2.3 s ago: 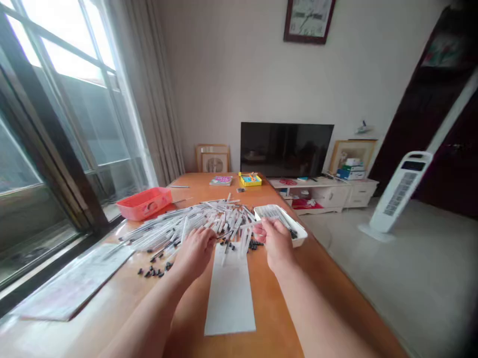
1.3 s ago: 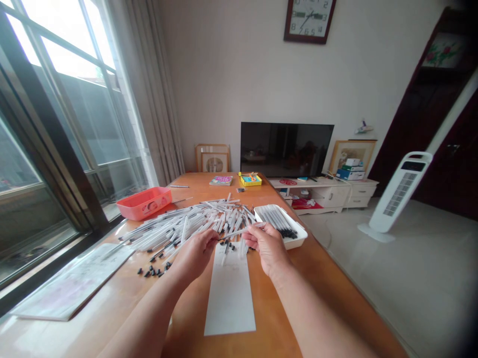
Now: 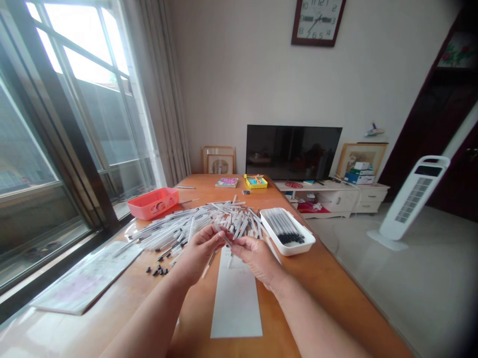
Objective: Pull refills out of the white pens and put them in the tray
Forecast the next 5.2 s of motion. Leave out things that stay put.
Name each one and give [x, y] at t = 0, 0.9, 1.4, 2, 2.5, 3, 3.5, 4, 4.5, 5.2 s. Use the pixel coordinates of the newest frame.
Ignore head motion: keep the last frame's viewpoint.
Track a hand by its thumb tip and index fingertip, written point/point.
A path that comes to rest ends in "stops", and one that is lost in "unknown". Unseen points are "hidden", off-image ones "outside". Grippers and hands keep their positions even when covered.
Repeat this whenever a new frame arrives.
white translucent pen: [228, 241] [214, 242] [229, 243] [230, 244] [230, 245] [233, 250] stops
left hand: [225, 234]/[227, 237] [218, 230]/[226, 230] [230, 243]/[238, 248] [231, 244]/[236, 254] [232, 246]/[235, 256] [237, 253]/[236, 265] stops
right hand: [234, 245]/[231, 245] [239, 254]/[234, 253] [242, 233]/[241, 231] [238, 237]/[237, 235] [239, 237]/[237, 237] [240, 245]/[242, 250] [241, 238]/[244, 256] [243, 238]/[246, 253] stops

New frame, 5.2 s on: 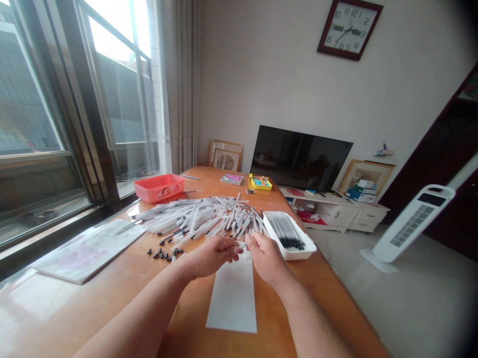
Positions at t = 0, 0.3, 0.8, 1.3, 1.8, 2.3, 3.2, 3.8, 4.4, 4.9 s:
white translucent pen: [242, 245] [243, 244] [239, 243] [244, 238] [245, 238] [243, 237] [240, 237] [226, 234] stops
left hand: [243, 250]/[240, 262] [243, 251]/[237, 260] [240, 248]/[237, 256] [199, 226]/[202, 224] [180, 256]/[182, 253] [193, 252]/[192, 252] [220, 244]/[216, 243] [215, 223]/[213, 222] [222, 221]/[222, 222] [223, 219]/[222, 218]
right hand: [248, 237]/[252, 252] [249, 234]/[253, 251] [243, 237]/[247, 253] [261, 228]/[258, 240] [261, 228]/[260, 242] [263, 227]/[261, 241] [262, 227]/[258, 241] [241, 242]/[238, 244] [237, 242]/[231, 247] [236, 239]/[234, 244]

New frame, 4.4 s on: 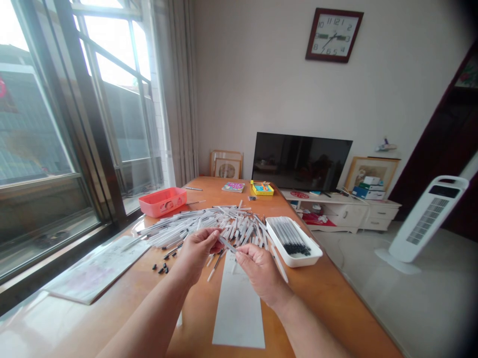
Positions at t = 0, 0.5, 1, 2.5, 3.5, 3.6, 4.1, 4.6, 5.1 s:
white translucent pen: [228, 245] [229, 243] [254, 242] hidden hidden hidden [232, 243] [245, 238] [247, 237]
left hand: [222, 232]/[224, 233] [224, 230]/[223, 229] [214, 226]/[208, 218] unknown
right hand: [238, 253]/[233, 258] [237, 250]/[236, 255] [258, 238]/[256, 248] [282, 238]/[280, 238] [260, 246]/[256, 247] [253, 249]/[249, 251] [232, 258]/[234, 263] [244, 250]/[245, 256] [244, 250]/[247, 255]

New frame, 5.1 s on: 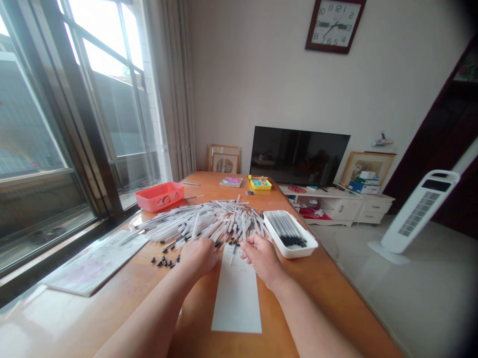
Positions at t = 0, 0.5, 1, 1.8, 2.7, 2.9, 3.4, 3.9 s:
white translucent pen: [244, 230] [253, 235] [260, 232] [249, 236] [249, 236] [243, 233] [232, 240] [238, 240]
left hand: [212, 255]/[210, 257] [218, 253]/[216, 259] [227, 258]/[227, 262] [237, 249]/[236, 252] [242, 240]/[241, 241] [230, 230]/[228, 238] [218, 227]/[214, 234] [217, 235]/[218, 239]
right hand: [242, 242]/[244, 247] [255, 231]/[256, 235] [259, 227]/[261, 232] [245, 236]/[247, 240] [248, 236]/[248, 241] [252, 231]/[249, 236] [242, 248]/[236, 244] [245, 247]/[240, 245]

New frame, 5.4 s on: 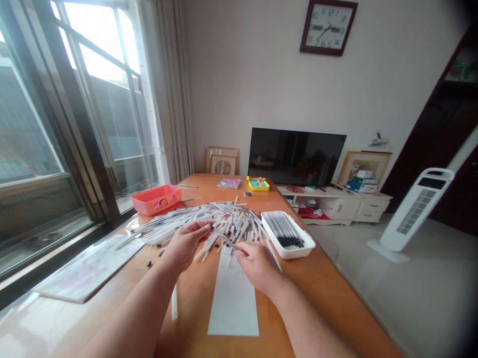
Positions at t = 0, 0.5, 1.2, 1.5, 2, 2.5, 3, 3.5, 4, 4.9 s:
white translucent pen: [229, 243] [229, 243] [228, 241] [228, 241] [228, 243] [228, 243] [227, 243] [225, 242] [225, 244] [228, 255]
left hand: [214, 228]/[214, 225] [216, 229]/[215, 227] [215, 229]/[215, 226] [210, 221]/[211, 225] [212, 223]/[213, 226] [213, 223]/[212, 229] [215, 226]/[212, 232] [214, 227]/[217, 223] [213, 226]/[217, 222] [220, 229]/[225, 229]
right hand: [239, 253]/[232, 249] [239, 253]/[232, 250] [239, 245]/[236, 255] [237, 244]/[235, 256] [236, 243]/[233, 255] [236, 243]/[233, 256] [233, 246]/[232, 255] [234, 243]/[230, 259] [233, 248]/[229, 261] [225, 254]/[224, 264]

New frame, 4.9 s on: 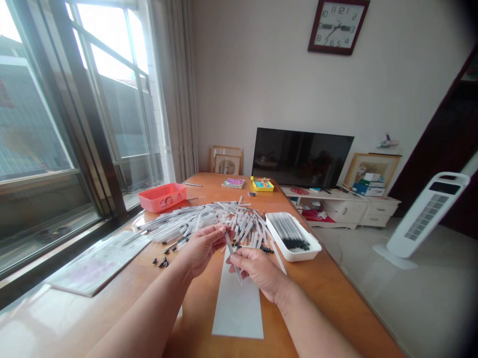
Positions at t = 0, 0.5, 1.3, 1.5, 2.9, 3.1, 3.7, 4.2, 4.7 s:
white translucent pen: [233, 256] [249, 246] [249, 248] [249, 247] [255, 234] stops
left hand: [226, 229]/[230, 229] [189, 224]/[188, 220] [192, 243]/[194, 241] [202, 238]/[202, 233] [229, 238]/[227, 237] [231, 239]/[229, 239] [236, 244]/[234, 244] [237, 245]/[235, 247] [237, 246]/[234, 251]
right hand: [231, 255]/[229, 264] [248, 239]/[245, 246] [246, 240]/[244, 248] [246, 239]/[244, 248] [254, 234]/[255, 233] [255, 232]/[256, 233] [254, 234]/[254, 236] [255, 233]/[252, 237] [252, 234]/[250, 241]

